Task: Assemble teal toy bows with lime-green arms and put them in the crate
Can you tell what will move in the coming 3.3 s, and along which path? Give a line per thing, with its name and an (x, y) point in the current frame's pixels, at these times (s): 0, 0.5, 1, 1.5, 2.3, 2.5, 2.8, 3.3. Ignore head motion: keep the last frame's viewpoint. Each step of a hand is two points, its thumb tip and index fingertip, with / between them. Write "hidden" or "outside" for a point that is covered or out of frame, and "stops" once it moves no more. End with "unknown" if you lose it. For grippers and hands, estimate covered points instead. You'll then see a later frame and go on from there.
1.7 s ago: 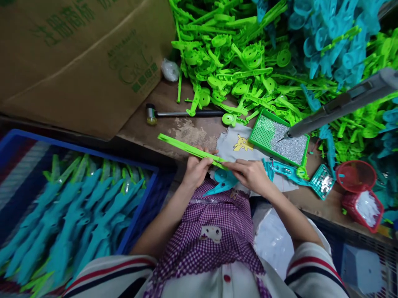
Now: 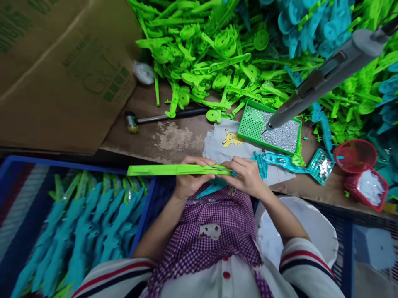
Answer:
long lime-green forked bow arm: (180, 170) (186, 141) (202, 125) (204, 129) (210, 130) (210, 130) (213, 122) (221, 119)
left hand: (215, 176)/(202, 165) (210, 156)/(201, 140) (221, 165)/(198, 127) (219, 169)/(206, 133) (212, 164)/(212, 137) (210, 162)/(210, 144) (207, 160)/(213, 150) (206, 155)/(214, 144)
right hand: (222, 175)/(220, 167) (212, 172)/(214, 155) (214, 155)/(220, 152) (212, 164)/(218, 154) (216, 163)/(219, 154) (216, 162)/(219, 153) (213, 159)/(217, 149) (210, 153)/(217, 142)

